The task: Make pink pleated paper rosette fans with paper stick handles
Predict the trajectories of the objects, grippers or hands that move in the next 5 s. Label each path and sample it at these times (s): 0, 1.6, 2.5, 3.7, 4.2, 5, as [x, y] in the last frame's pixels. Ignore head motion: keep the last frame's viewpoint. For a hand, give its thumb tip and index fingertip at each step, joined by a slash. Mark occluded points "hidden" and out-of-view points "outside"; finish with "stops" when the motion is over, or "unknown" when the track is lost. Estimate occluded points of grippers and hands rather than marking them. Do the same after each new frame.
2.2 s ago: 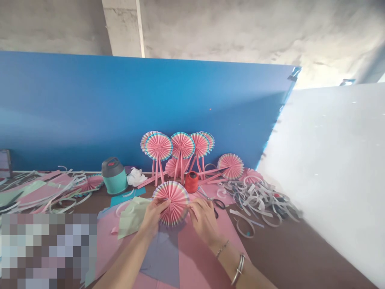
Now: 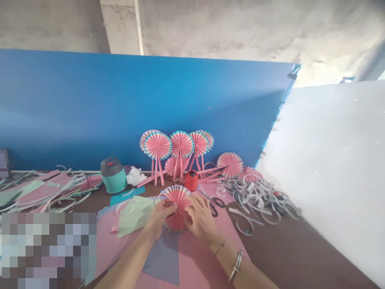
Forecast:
right hand: [187, 213]/[186, 216] [189, 209]/[186, 201] [192, 205]/[190, 209] [188, 212]/[186, 212] stops

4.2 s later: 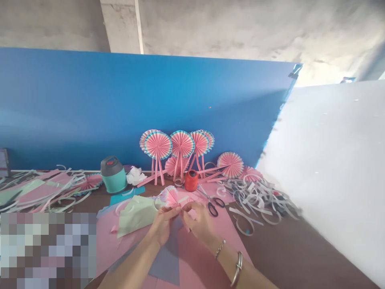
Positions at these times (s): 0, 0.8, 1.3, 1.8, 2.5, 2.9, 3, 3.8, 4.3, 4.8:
left hand: [183, 208]/[180, 213] [180, 207]/[181, 209] [182, 207]/[179, 209] [181, 208]/[180, 211] [184, 208]/[182, 210] [185, 207]/[185, 209] [182, 204]/[182, 207] [174, 200]/[172, 210] [175, 204]/[172, 213] [173, 200]/[172, 208]
right hand: [184, 211]/[183, 217] [186, 210]/[185, 215] [182, 213]/[183, 218] [187, 211]/[185, 215] [188, 211]/[187, 215] [188, 212]/[187, 216] [187, 211]/[185, 213] [193, 205]/[190, 208] [193, 204]/[187, 199] [193, 203]/[191, 208]

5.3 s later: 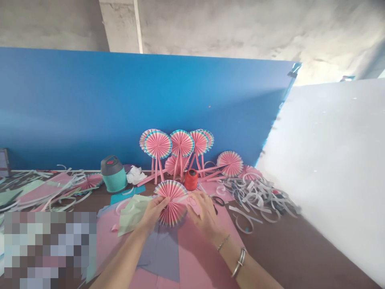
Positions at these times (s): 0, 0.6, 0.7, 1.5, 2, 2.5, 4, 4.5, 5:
pink pleated paper rosette: [171, 202] [172, 204] [172, 204] [171, 201] [172, 203] [172, 203] [149, 193] [151, 197] [164, 204]
thin white tape roll: hidden hidden hidden hidden hidden hidden [164, 199] [176, 191] [185, 192]
left hand: [172, 198]/[171, 205] [173, 200]/[174, 207] [173, 200]/[175, 206] [171, 198]/[172, 205] [172, 198]/[173, 202] [173, 201]/[170, 201] [157, 191]/[156, 189] [159, 191]/[160, 194] [174, 200]/[174, 193]
right hand: [191, 205]/[188, 197] [191, 207]/[186, 204] [191, 207]/[186, 207] [192, 206]/[190, 210] [193, 208]/[190, 213] [191, 208]/[188, 212] [175, 212]/[169, 209] [179, 195]/[180, 198] [198, 194]/[196, 197]

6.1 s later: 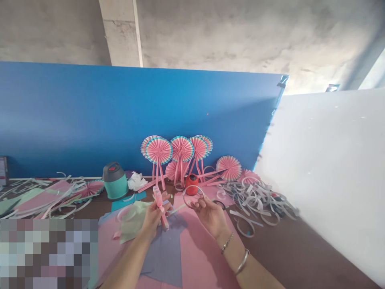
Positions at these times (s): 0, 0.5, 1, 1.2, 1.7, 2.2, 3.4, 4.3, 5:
pink pleated paper rosette: [161, 206] [163, 210] [164, 215] [164, 215] [164, 216] [168, 219] [162, 210] [163, 212] [166, 212]
thin white tape roll: [194, 197] [190, 207] [188, 205] [188, 204] [188, 207] [190, 213] [186, 209] stops
left hand: [171, 203]/[170, 198] [173, 202]/[175, 204] [174, 206]/[176, 206] [175, 206]/[178, 208] [173, 207]/[175, 207] [182, 219]/[178, 218] [177, 210]/[174, 205] [176, 210]/[174, 211] [178, 210]/[176, 212]
right hand: [204, 197]/[204, 200] [199, 207]/[199, 204] [199, 214]/[199, 212] [198, 214]/[199, 215] [195, 216]/[195, 220] [201, 200]/[195, 202] [194, 210]/[194, 217] [195, 212]/[188, 211] [196, 212]/[194, 215]

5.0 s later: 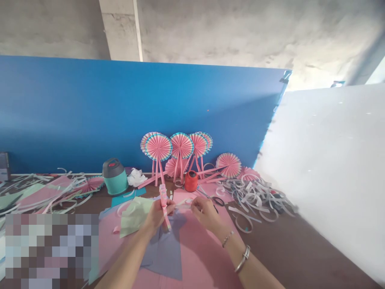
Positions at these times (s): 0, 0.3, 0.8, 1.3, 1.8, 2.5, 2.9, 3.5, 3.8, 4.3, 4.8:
pink pleated paper rosette: [165, 207] [165, 207] [169, 209] [159, 203] [168, 209] [174, 229] [173, 232] [174, 234] stops
thin white tape roll: [184, 205] [184, 205] [185, 203] [195, 205] [195, 204] [186, 207] hidden hidden hidden [194, 205] [194, 205]
left hand: [177, 206]/[175, 208] [179, 206]/[175, 208] [178, 204]/[178, 208] [171, 197]/[169, 197] [181, 204]/[180, 199] [183, 235]/[185, 221] [184, 244]/[186, 229] [190, 244]/[189, 230] [191, 234]/[189, 231] [192, 224]/[191, 226] [191, 226]/[193, 225]
right hand: [195, 208]/[193, 211] [195, 208]/[195, 211] [194, 201]/[194, 207] [195, 206]/[190, 205] [193, 199]/[194, 206] [186, 213]/[190, 219] [187, 216]/[192, 221] [188, 218]/[189, 222] [188, 216]/[189, 221] stops

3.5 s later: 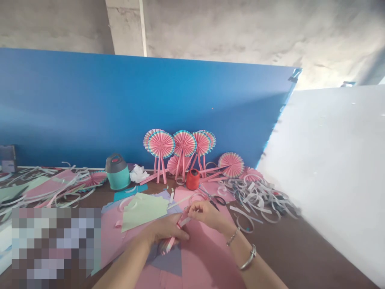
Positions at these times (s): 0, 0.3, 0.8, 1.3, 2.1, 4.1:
pink pleated paper rosette: [175, 230] [176, 230] [176, 232] [175, 232] [175, 228] [187, 218]
left hand: [191, 241]/[190, 228] [192, 232]/[190, 228] [194, 221]/[192, 224] [193, 223]/[194, 223] [189, 217]/[195, 215] [194, 213]/[192, 224]
right hand: [189, 216]/[191, 220] [189, 214]/[190, 219] [189, 212]/[192, 218] [188, 211]/[191, 217] [194, 198]/[193, 199] unknown

